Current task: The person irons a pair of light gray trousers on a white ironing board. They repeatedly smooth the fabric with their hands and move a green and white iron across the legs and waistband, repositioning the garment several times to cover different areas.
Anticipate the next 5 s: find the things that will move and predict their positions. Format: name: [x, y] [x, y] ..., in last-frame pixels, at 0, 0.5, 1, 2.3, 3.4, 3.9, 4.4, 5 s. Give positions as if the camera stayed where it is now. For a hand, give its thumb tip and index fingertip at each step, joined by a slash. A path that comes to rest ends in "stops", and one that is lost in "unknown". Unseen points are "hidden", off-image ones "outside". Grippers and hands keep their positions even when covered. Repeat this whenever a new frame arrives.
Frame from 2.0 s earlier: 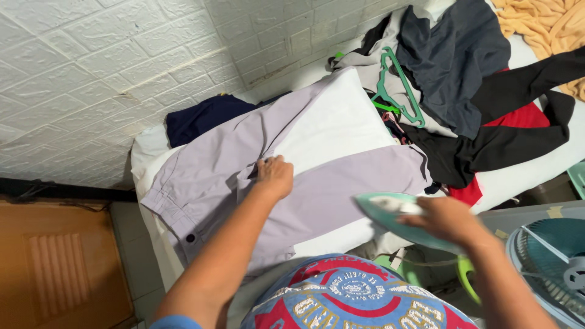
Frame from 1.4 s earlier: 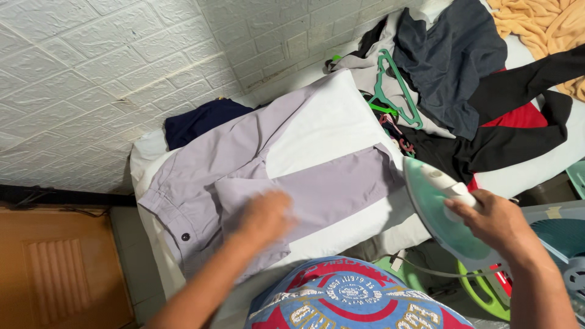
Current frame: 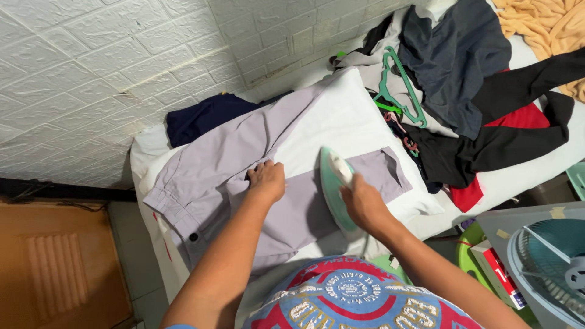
green and white iron: [341, 190] [376, 204] [372, 198] [370, 234] [385, 181] [388, 188] [376, 197] [350, 177]
left hand: [283, 183]/[278, 173] [277, 178]/[276, 172] [282, 185]/[276, 174] [283, 190]/[278, 180] [339, 228]/[336, 192] [341, 228]/[334, 193] [323, 209]/[306, 177] [319, 212]/[300, 184]
right hand: [343, 189]/[354, 188] [377, 201]/[391, 200] [375, 195]/[390, 196] [368, 228]/[378, 214] [388, 176]/[403, 170] [391, 186]/[407, 182] [386, 210]/[390, 197] [352, 177]/[365, 176]

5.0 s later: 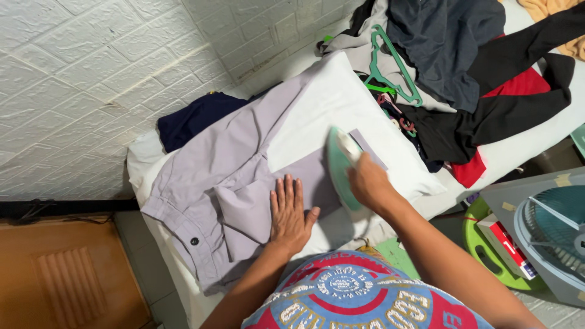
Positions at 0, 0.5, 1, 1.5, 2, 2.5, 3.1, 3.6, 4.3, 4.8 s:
green and white iron: [346, 170] [346, 173] [341, 213] [310, 211] [367, 169] [374, 151] [460, 159] [468, 181] [495, 191] [539, 147]
light gray trousers: [256, 179] [256, 179] [256, 179] [256, 179] [256, 179] [256, 179] [251, 186] [256, 180] [375, 102] [463, 92]
left hand: [317, 208]/[295, 180] [317, 211]/[297, 182] [273, 200]/[256, 175] [250, 198]/[240, 177] [321, 202]/[312, 173] [336, 227]/[321, 190] [179, 226]/[157, 233] [209, 203]/[201, 210] outside [529, 64]/[539, 26]
right hand: [349, 170]/[362, 167] [347, 170]/[360, 164] [342, 215]/[349, 199] [308, 205]/[320, 200] [369, 168]/[384, 169] [379, 137]/[393, 139] [470, 153]/[458, 146] [478, 173]/[465, 166] [509, 187]/[496, 176] [558, 129]/[548, 129]

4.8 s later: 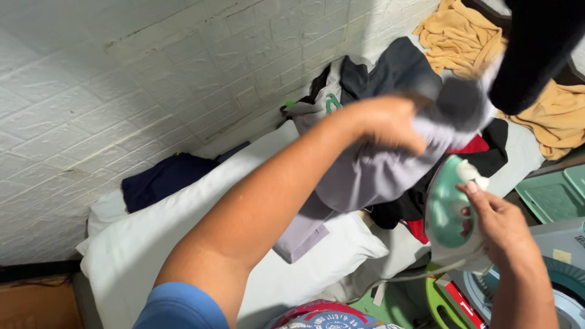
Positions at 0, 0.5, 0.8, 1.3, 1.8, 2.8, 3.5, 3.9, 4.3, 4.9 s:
green and white iron: [454, 207] [437, 176] [438, 193] [461, 194] [477, 183] [578, 140] [385, 230] [418, 241] [424, 240] [426, 230]
light gray trousers: [375, 169] [352, 200] [368, 191] [369, 186] [399, 182] [448, 128] [306, 194] [303, 217] [298, 218] [340, 185]
left hand: [417, 150]/[424, 118] [396, 198]/[434, 189] [343, 189]/[336, 157] [312, 155]/[304, 150] [387, 138]/[380, 141] [413, 54]/[414, 39] [230, 193]/[227, 172] [230, 244]/[237, 233] [267, 262]/[280, 251] [311, 176]/[330, 166]
right hand: [464, 193]/[461, 190] [432, 211]/[435, 194] [436, 226]/[439, 226] [458, 236]/[459, 227] [478, 243]/[478, 223] [530, 209]/[540, 200] [389, 292]/[397, 272] [412, 271]/[414, 260] [419, 245]/[420, 237] [424, 232]/[424, 225]

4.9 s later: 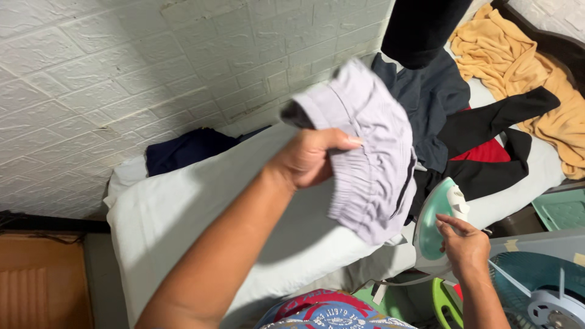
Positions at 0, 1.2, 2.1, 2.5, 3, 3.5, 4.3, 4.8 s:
green and white iron: [440, 222] [369, 164] [373, 169] [373, 168] [424, 218] [416, 213] [425, 249] [413, 198]
light gray trousers: [370, 155] [256, 212] [253, 214] [253, 212] [262, 231] [263, 233] [263, 241] [266, 240]
left hand: [343, 145]/[361, 138] [162, 272]/[168, 268] [149, 261]/[159, 248] [165, 261]/[167, 240] [151, 296]/[152, 273] [167, 313]/[165, 293] [164, 328]/[155, 299] [149, 259]/[154, 263]
right hand: [438, 223]/[438, 217] [372, 173]/[357, 157] [375, 172]/[362, 160] [373, 172]/[370, 166] [428, 231]/[428, 225] [411, 239]/[410, 215] [416, 273]/[417, 257] [400, 188]/[405, 185]

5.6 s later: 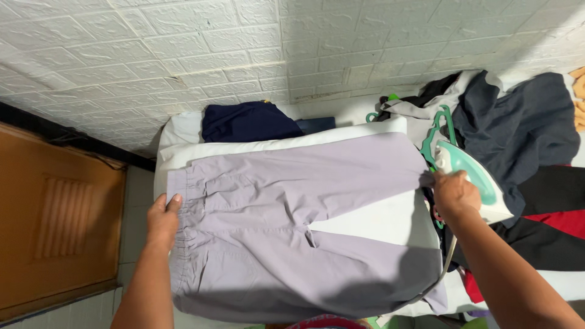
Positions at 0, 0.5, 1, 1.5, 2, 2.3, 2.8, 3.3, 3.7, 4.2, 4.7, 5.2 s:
green and white iron: [470, 180] [446, 186] [460, 195] [462, 206] [450, 204] [469, 265] [505, 293] [520, 209] [464, 180] [378, 180] [335, 178] [330, 174]
light gray trousers: [294, 224] [289, 220] [289, 224] [291, 223] [292, 212] [293, 210] [295, 222] [297, 226] [295, 222] [293, 226] stops
left hand: [180, 196]/[174, 192] [361, 235]/[366, 226] [376, 308]/[377, 296] [349, 158]/[351, 156] [354, 143]/[357, 132] [375, 195]/[380, 171] [409, 292]/[431, 269] outside [386, 274]/[390, 273] [187, 190]/[168, 197] [178, 185]/[178, 193] [179, 187]/[178, 193]
right hand: [438, 171]/[455, 182] [425, 185]/[422, 181] [435, 198]/[432, 194] [435, 212]/[441, 200] [440, 214]/[434, 203] [470, 266]/[464, 244] [508, 294]/[498, 274] [515, 218]/[509, 202] [477, 191]/[485, 172] [392, 182]/[390, 160] [334, 175]/[341, 154] [328, 171]/[337, 152]

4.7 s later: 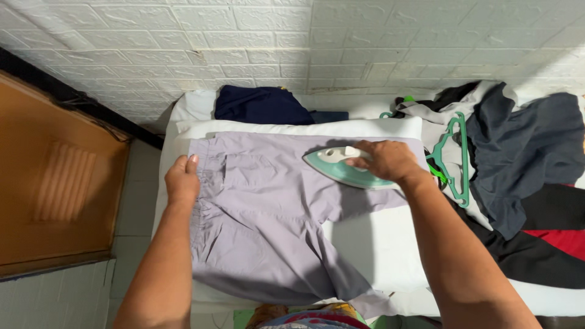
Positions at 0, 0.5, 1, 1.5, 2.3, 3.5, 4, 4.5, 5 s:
green and white iron: [352, 167] [347, 164] [276, 154] [281, 154] [267, 154] [272, 193] [258, 196] [313, 179] [246, 182]
left hand: [194, 158]/[193, 166] [194, 161]/[191, 167] [195, 156]/[199, 161] [200, 162]/[196, 162] [204, 165]/[203, 165] [192, 184]/[186, 184] [195, 189]/[185, 185] [208, 188]/[197, 184] [201, 165]/[195, 176]
right hand: [352, 163]/[360, 145] [346, 159]/[355, 143] [268, 149]/[281, 135] [274, 151]/[287, 135] [262, 154]/[274, 136] [263, 202]/[276, 179] [246, 205]/[259, 184] [302, 182]/[316, 160] [237, 186]/[251, 167]

